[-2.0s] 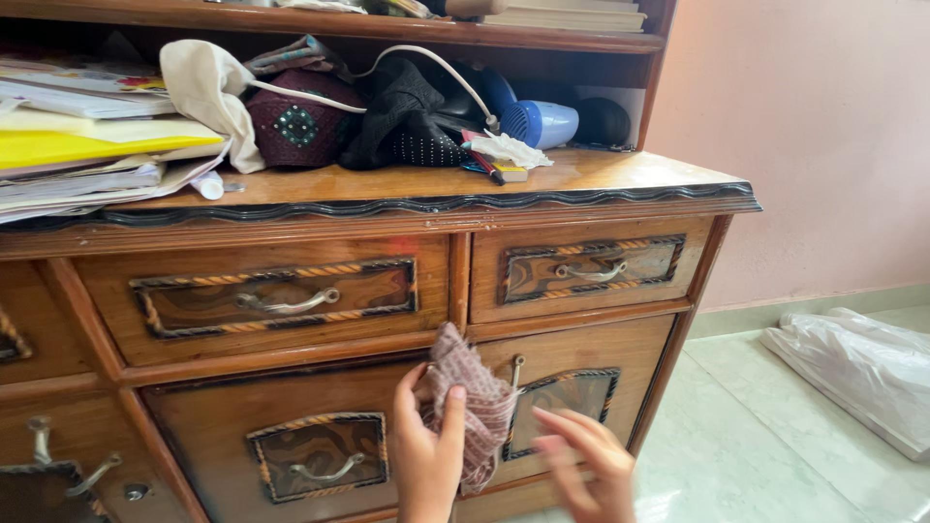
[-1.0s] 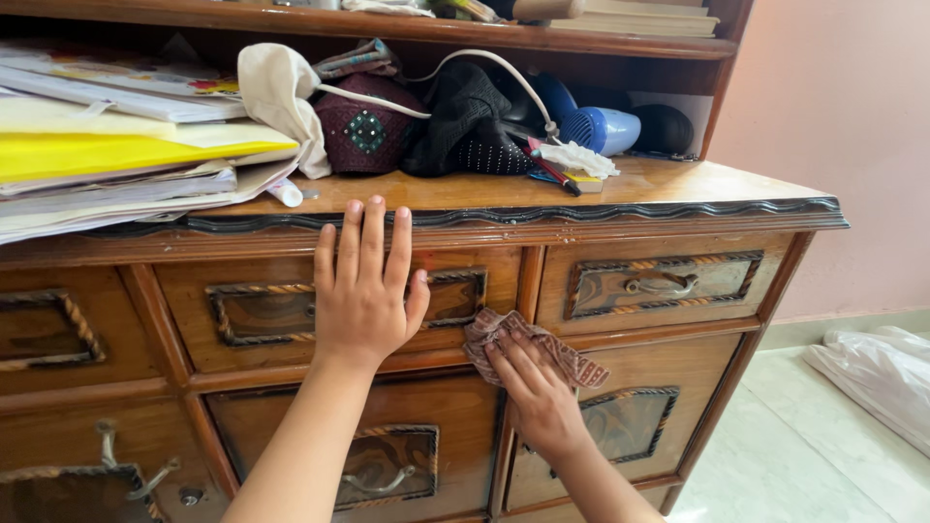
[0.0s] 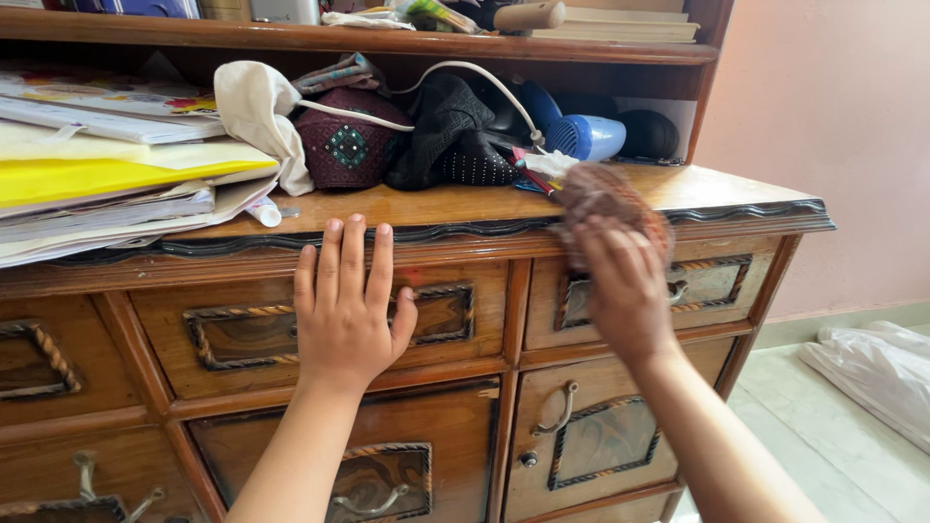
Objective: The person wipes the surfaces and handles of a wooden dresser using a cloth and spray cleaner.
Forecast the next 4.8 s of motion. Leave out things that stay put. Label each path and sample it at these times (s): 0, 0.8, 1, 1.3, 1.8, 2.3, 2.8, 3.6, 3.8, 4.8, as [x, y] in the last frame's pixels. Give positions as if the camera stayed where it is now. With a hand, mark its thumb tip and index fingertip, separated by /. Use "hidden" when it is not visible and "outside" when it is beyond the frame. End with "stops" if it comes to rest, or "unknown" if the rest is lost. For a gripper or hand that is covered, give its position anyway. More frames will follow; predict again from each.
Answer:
brown patterned cloth: [610, 215] [446, 238] [500, 230] [601, 223] [592, 237] [650, 233] [465, 244] [642, 220] [523, 237] [551, 292]
right hand: [602, 265]/[584, 225] [425, 287]/[402, 246] [483, 271]/[461, 239] [591, 256]/[573, 231] [572, 281]/[560, 244] [617, 249]/[608, 227] [454, 295]/[434, 261] [627, 272]/[619, 234] [510, 291]/[489, 245] [510, 315]/[495, 271]

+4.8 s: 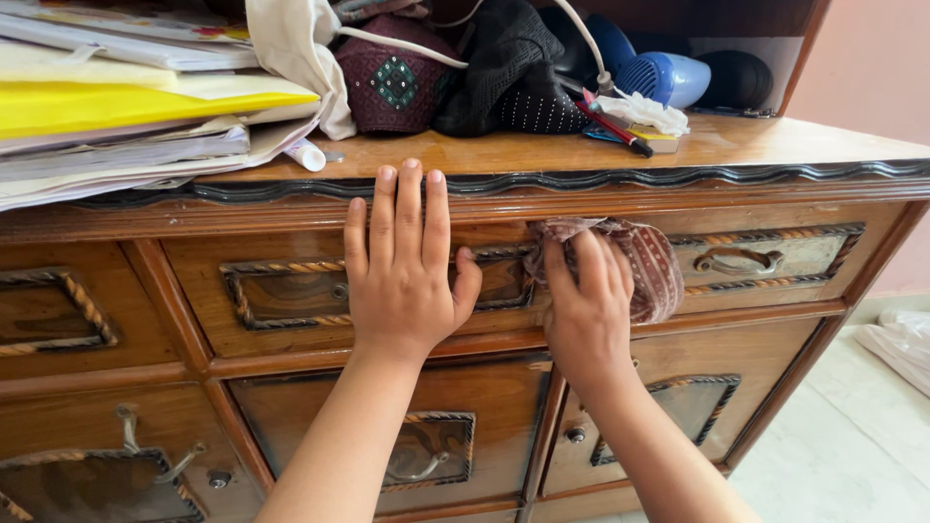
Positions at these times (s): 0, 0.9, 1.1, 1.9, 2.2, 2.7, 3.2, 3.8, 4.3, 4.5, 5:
brown patterned cloth: [618, 264] [481, 368] [498, 357] [462, 360] [345, 365] [324, 358] [535, 339] [452, 330] [306, 327] [247, 276] [361, 265]
left hand: [456, 248]/[431, 172] [461, 249]/[432, 172] [461, 252]/[436, 175] [256, 398]/[192, 355] [247, 403]/[199, 355] [234, 414]/[169, 365] [232, 416]/[169, 369] [241, 412]/[168, 369] [240, 418]/[170, 368] [237, 418]/[168, 367] [272, 358]/[221, 309]
right hand: [567, 288]/[554, 238] [413, 412]/[401, 377] [447, 404]/[441, 375] [432, 386]/[408, 345] [296, 403]/[274, 361] [263, 412]/[247, 368] [515, 369]/[501, 339] [419, 356]/[398, 324] [249, 369]/[225, 327] [210, 364]/[167, 309] [335, 308]/[303, 262]

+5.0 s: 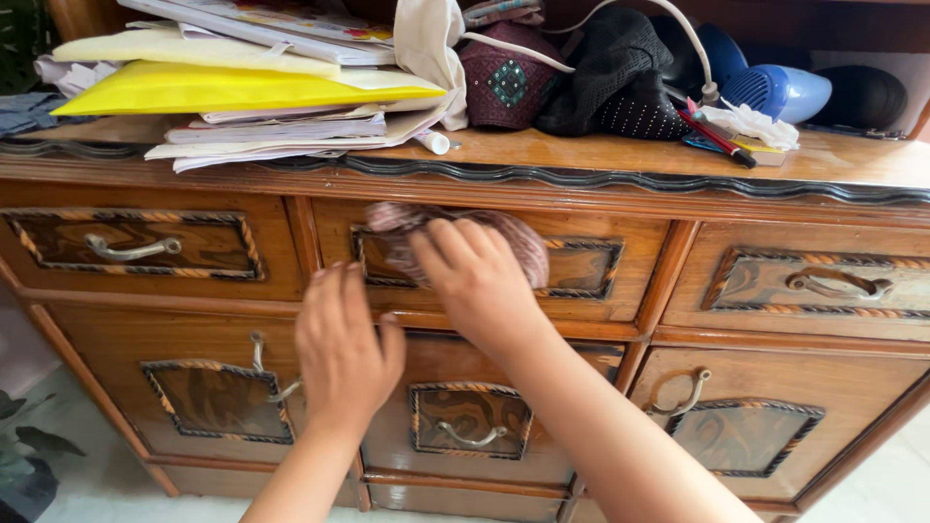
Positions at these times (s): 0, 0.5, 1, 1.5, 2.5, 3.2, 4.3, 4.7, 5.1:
brown patterned cloth: [465, 240] [570, 246] [625, 255] [555, 255] [683, 231] [533, 223] [447, 208] [677, 232] [534, 224]
left hand: [382, 312]/[350, 265] [494, 291]/[485, 231] [498, 277]/[513, 242] [507, 302]/[509, 240] [672, 225]/[697, 178] [516, 222]/[516, 191] [432, 217]/[438, 188] [671, 242]/[681, 210] [511, 232]/[516, 201]
right hand: [439, 274]/[419, 232] [564, 270]/[540, 231] [613, 297]/[613, 251] [513, 293]/[517, 239] [713, 167]/[706, 152] [709, 167]/[705, 157] stops

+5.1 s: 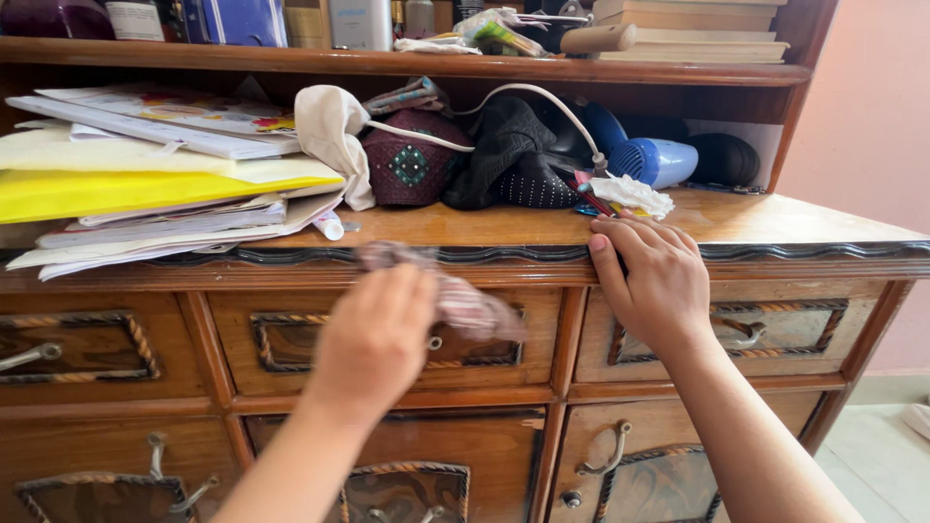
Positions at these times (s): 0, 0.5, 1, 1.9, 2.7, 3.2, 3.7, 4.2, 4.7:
brown patterned cloth: [443, 295] [551, 276] [460, 286] [410, 380] [441, 303] [441, 308] [442, 306] [435, 310] [435, 314]
stack of papers with yellow folder: [174, 185] [174, 185] [174, 185] [174, 185] [161, 172] [214, 166] [230, 148] stops
cream cloth: [334, 137] [334, 137] [334, 137] [334, 137] [334, 137] [338, 125] [375, 122] [369, 108] [370, 107]
maroon embroidered cap: [410, 160] [410, 160] [410, 160] [410, 160] [410, 160] [410, 160] [428, 129] stops
small white tube: [328, 225] [328, 225] [328, 225] [328, 225] [328, 225] [328, 225] [328, 225] [328, 225] [391, 217]
left hand: [421, 304]/[423, 274] [552, 292]/[556, 271] [454, 290]/[456, 263] [377, 381]/[378, 322] [144, 244]/[144, 210] [219, 217]/[208, 206] [325, 194]/[325, 193] [380, 171]/[383, 174] [380, 221]/[405, 193]
right hand: [598, 236]/[599, 225] [627, 232]/[593, 222] [636, 236]/[598, 228] [411, 435]/[396, 328] [501, 299]/[471, 249] [501, 303]/[469, 256] [502, 308]/[473, 262] [499, 317]/[467, 271] [499, 322]/[468, 275]

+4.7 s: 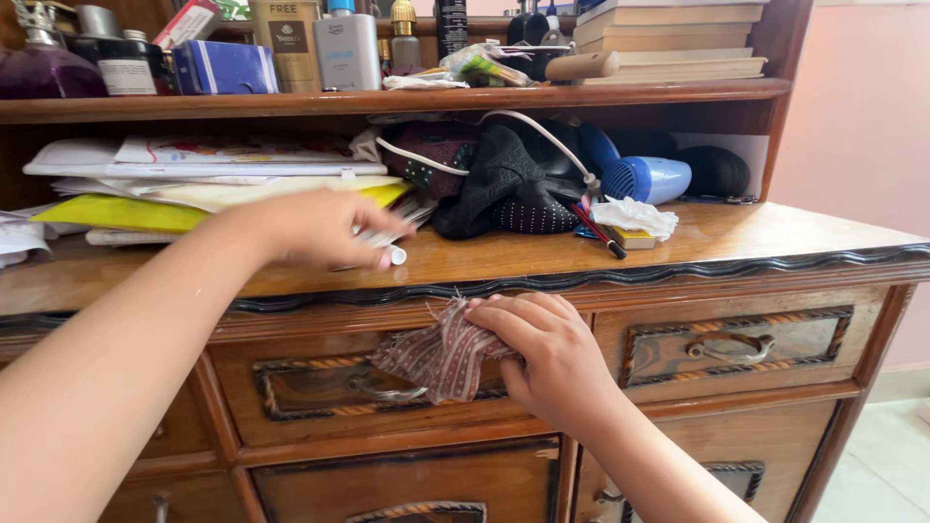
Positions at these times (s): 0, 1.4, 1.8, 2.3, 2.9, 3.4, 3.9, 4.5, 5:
brown patterned cloth: [443, 352] [433, 349] [431, 345] [434, 351] [438, 346] [473, 298] [435, 253] [176, 243] outside
stack of papers with yellow folder: [225, 189] [220, 194] [252, 193] [230, 188] stops
small white tube: [392, 254] [401, 235] [425, 233] [431, 224] stops
left hand: [381, 257]/[404, 226] [371, 230]/[380, 195] [400, 218]/[409, 185] [424, 256]/[394, 269] [455, 232]/[437, 216] [435, 234]/[414, 273] [120, 288]/[115, 281] outside outside
right hand: [509, 355]/[474, 310] [499, 353]/[466, 310] [495, 353]/[462, 311] [495, 356]/[465, 313] [498, 355]/[466, 314] [517, 296]/[506, 222] [369, 276]/[392, 256] [98, 269]/[132, 269] outside

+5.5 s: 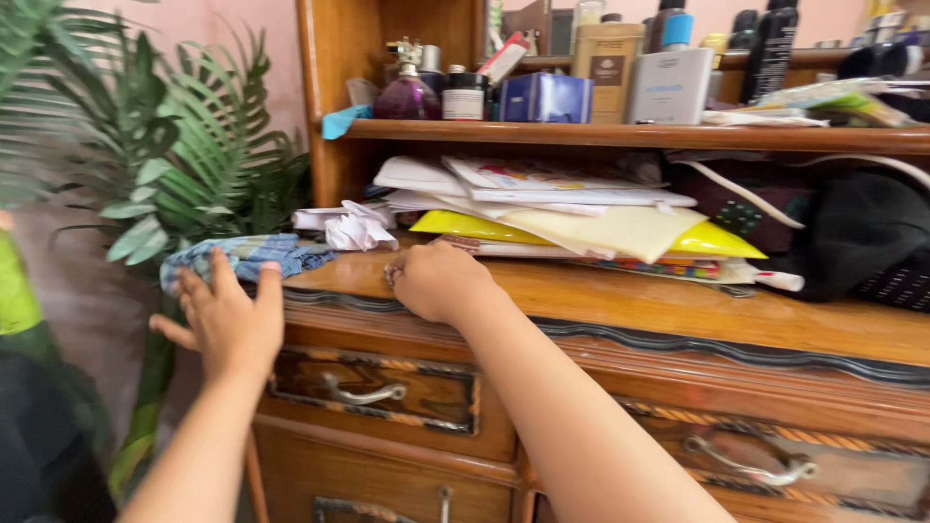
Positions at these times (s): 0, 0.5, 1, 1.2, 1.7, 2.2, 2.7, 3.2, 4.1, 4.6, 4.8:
brown patterned cloth: [421, 261] [582, 287] [784, 305] [872, 326] outside outside outside outside outside outside outside
black studded fabric: [865, 240] [865, 240] [865, 240] [865, 240] [865, 240] [865, 240] [865, 240] [865, 240] [828, 233] [799, 230] [814, 232]
blue checked cloth: [244, 259] [386, 252] [407, 254] [407, 254] [407, 254] [407, 254] [407, 254] [407, 254] hidden hidden hidden
crumpled white paper: [352, 227] [367, 219] [379, 216] [379, 216] [379, 216] [379, 216] [379, 216] [379, 216] hidden hidden hidden
left hand: [270, 263]/[214, 245] [379, 238]/[345, 217] [533, 259]/[489, 213] [603, 291]/[560, 235] [622, 305]/[584, 251] [616, 304]/[579, 254] [615, 305]/[579, 257] [604, 308]/[571, 258] outside outside outside
right hand: [393, 274]/[395, 275] [575, 293]/[562, 288] [759, 321]/[729, 307] [845, 335]/[814, 317] [897, 385]/[883, 330] [878, 350]/[865, 334] [906, 331]/[902, 342] outside outside outside outside

